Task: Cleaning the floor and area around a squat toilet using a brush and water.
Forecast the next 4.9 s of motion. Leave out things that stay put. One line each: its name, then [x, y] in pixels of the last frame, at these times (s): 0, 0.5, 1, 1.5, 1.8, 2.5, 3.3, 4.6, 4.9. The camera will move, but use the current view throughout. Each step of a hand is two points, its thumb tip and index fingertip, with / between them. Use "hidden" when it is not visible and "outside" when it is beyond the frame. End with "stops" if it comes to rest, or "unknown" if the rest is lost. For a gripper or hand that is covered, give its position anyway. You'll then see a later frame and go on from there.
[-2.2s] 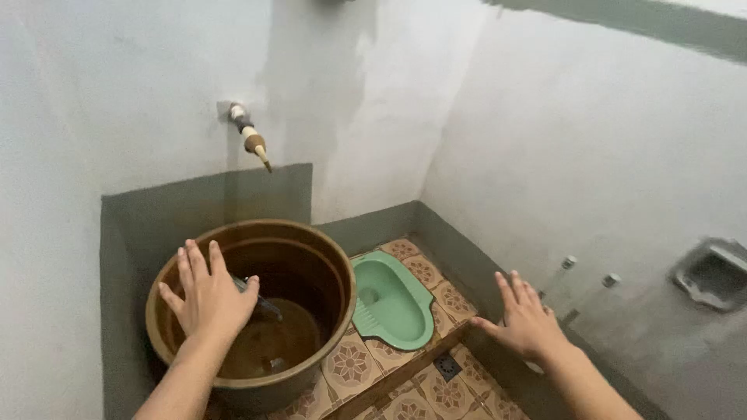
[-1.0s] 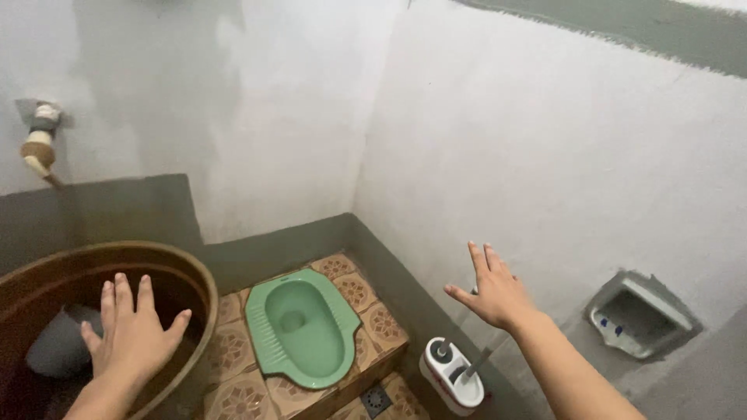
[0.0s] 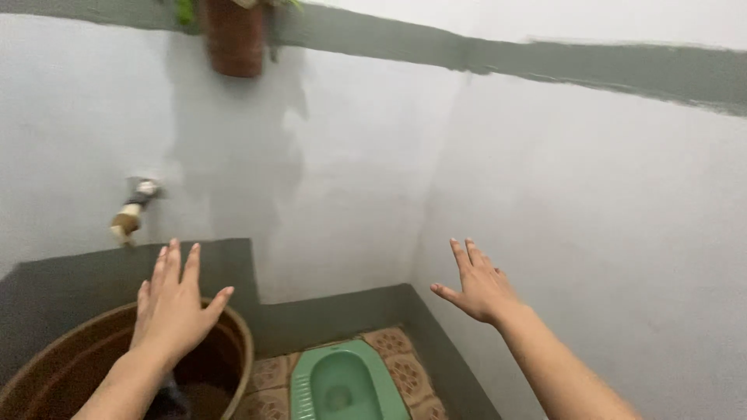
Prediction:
left hand: [228, 289]/[192, 246] [215, 266]/[177, 214] [222, 262]/[192, 207] [214, 255]/[188, 201] [215, 256]/[188, 203] [276, 223]/[254, 178] [275, 207]/[258, 154] outside outside
right hand: [435, 288]/[455, 241] [421, 257]/[438, 215] [429, 245]/[445, 207] [424, 241]/[443, 204] [423, 240]/[440, 203] [433, 241]/[454, 205] [436, 233]/[459, 199] [302, 214]/[332, 170] [270, 214]/[305, 166]

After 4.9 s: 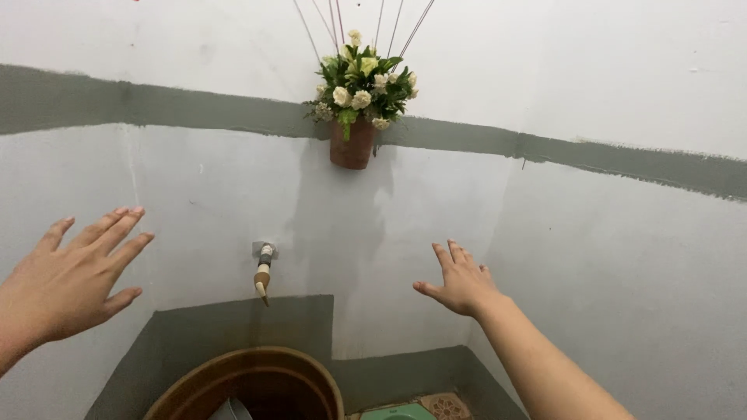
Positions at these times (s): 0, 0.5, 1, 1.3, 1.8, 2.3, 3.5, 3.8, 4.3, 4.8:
gray plastic water dipper: [232, 411] [232, 411] [232, 411] [232, 411] [232, 411] [232, 411] outside outside outside outside
left hand: [134, 293]/[139, 239] [101, 324]/[121, 267] [145, 315]/[168, 266] [117, 336]/[138, 281] [141, 355]/[174, 290] [223, 382]/[229, 326] outside stops
right hand: [417, 287]/[437, 246] [405, 304]/[419, 261] [389, 318]/[404, 275] [393, 318]/[408, 275] [387, 330]/[401, 284] [367, 351]/[376, 311] outside outside outside outside

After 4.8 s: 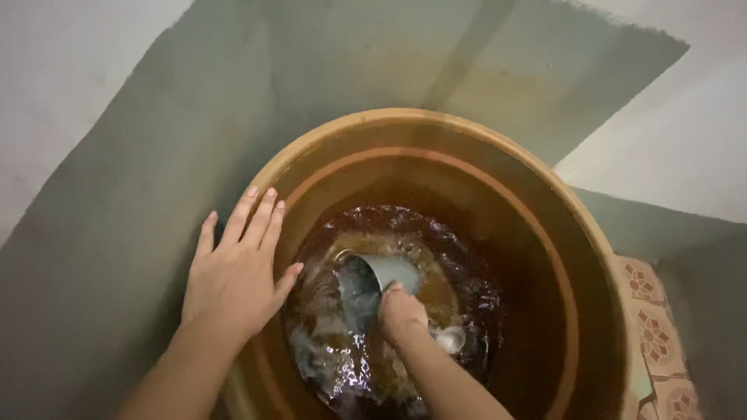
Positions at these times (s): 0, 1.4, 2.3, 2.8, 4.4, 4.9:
gray plastic water dipper: [379, 283] outside outside outside [573, 255] outside
left hand: [301, 266]/[281, 196] [620, 371]/[614, 302] [580, 347]/[598, 292] [543, 310]/[536, 251] [268, 271]/[263, 210] unknown
right hand: [398, 298]/[403, 294] outside outside outside [594, 271]/[552, 272] outside

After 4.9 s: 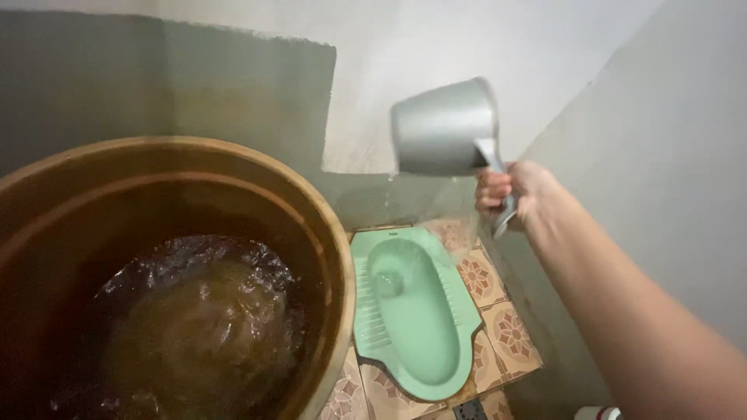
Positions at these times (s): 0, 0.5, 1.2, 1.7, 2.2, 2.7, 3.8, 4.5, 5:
gray plastic water dipper: [446, 131] [426, 40] [216, 267] [162, 292] [337, 222] [418, 305] [211, 197] [173, 332] [182, 242]
right hand: [505, 169]/[488, 169] [452, 123]/[460, 128] [239, 306]/[232, 291] [215, 298]/[216, 324] [408, 260]/[390, 286] [432, 309]/[450, 310] [282, 244]/[277, 232] [202, 332]/[218, 349] [245, 251]/[235, 280]

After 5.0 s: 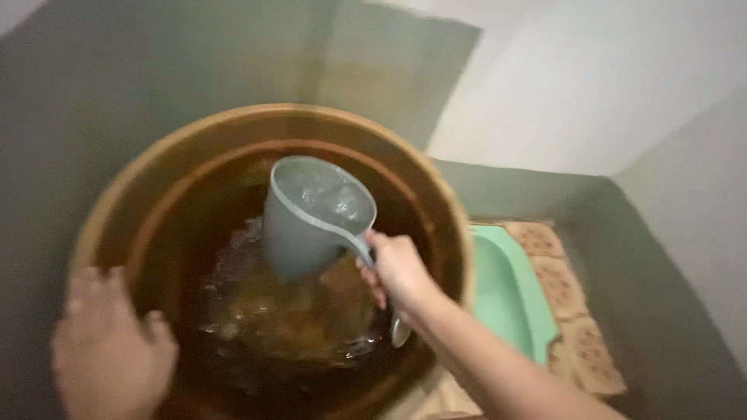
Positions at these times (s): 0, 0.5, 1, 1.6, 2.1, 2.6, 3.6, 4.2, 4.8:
gray plastic water dipper: [316, 217] [603, 205] outside outside outside [482, 141] [389, 242] [461, 295] [503, 286]
large brown-stained water bucket: [273, 266] [273, 266] [273, 266] [273, 266] [273, 266] [273, 266] [251, 235] [384, 250] [455, 242]
left hand: [149, 314]/[100, 270] [256, 260]/[234, 245] [496, 292]/[481, 246] [581, 321]/[582, 267] [459, 242]/[458, 182] [162, 255]/[122, 197] [89, 319]/[22, 301] [249, 300]/[197, 283] [402, 240]/[361, 224]
right hand: [375, 236]/[362, 266] [671, 251]/[669, 266] outside outside outside [523, 224]/[524, 212] [429, 327]/[443, 317] [478, 356]/[495, 348] [505, 338]/[517, 330]

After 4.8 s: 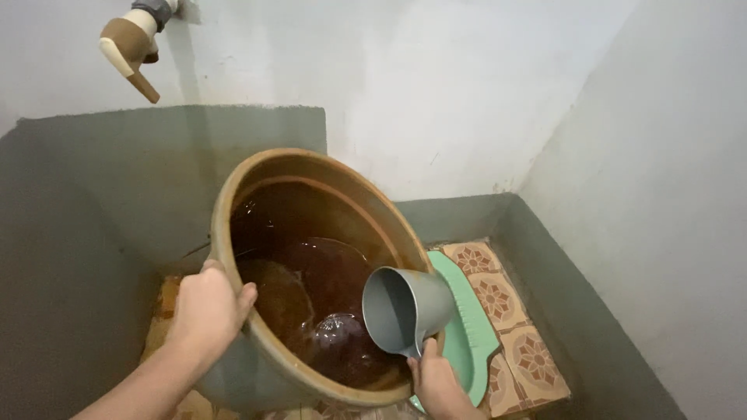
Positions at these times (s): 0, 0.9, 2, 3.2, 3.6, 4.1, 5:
gray plastic water dipper: [406, 309] [396, 325] [467, 389] [501, 383] [502, 370] [502, 371] [503, 392]
large brown-stained water bucket: [313, 280] [314, 283] [343, 293] [352, 295] [354, 293] [350, 278] [352, 280]
left hand: [251, 288]/[216, 281] [247, 309]/[200, 287] [414, 282]/[393, 255] [407, 259]/[384, 250] [418, 257]/[395, 249] [435, 260]/[415, 247] [441, 269]/[422, 232]
right hand: [411, 359]/[424, 350] [400, 375]/[416, 369] [444, 416]/outside [476, 398]/[477, 402] [480, 387]/[479, 390] [481, 385]/[480, 388] [481, 401]/[476, 407]

